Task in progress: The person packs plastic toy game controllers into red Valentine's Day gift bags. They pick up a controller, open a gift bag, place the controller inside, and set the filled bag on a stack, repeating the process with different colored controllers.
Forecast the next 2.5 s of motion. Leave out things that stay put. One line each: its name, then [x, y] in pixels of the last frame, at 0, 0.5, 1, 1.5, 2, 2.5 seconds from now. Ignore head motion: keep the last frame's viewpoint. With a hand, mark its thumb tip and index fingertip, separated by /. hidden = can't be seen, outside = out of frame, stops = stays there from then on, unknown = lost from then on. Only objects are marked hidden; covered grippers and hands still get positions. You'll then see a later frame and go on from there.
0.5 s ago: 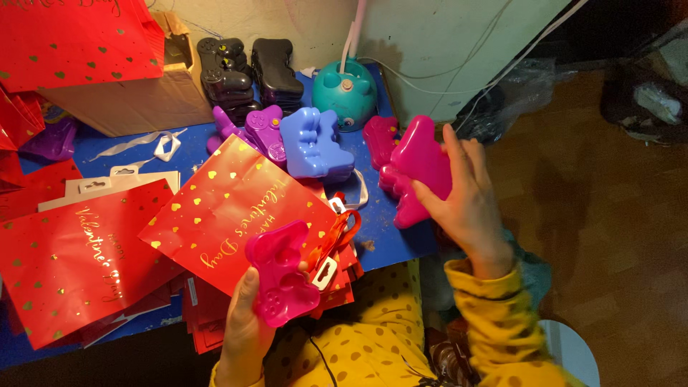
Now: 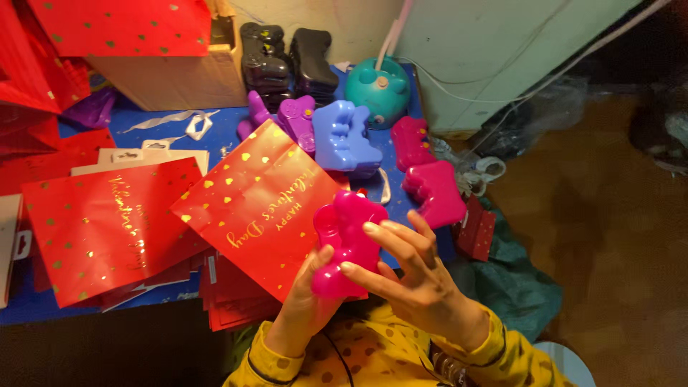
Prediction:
pink controller shell, hollow half: [329, 245] [321, 243] [335, 249] [360, 247] [364, 250] [361, 245]
pink controller shell, smooth back half: [354, 244] [347, 238] [359, 243] [440, 187] stops
left hand: [323, 246]/[352, 223] [344, 254]/[340, 217] [358, 259]/[350, 224] [369, 255]/[366, 226] [375, 262]/[372, 233] [374, 259]/[372, 229]
right hand: [380, 269]/[341, 263] [357, 281]/[362, 253] [390, 288]/[368, 260] [443, 226]/[429, 194] [437, 231]/[431, 195] [409, 252]/[413, 209]

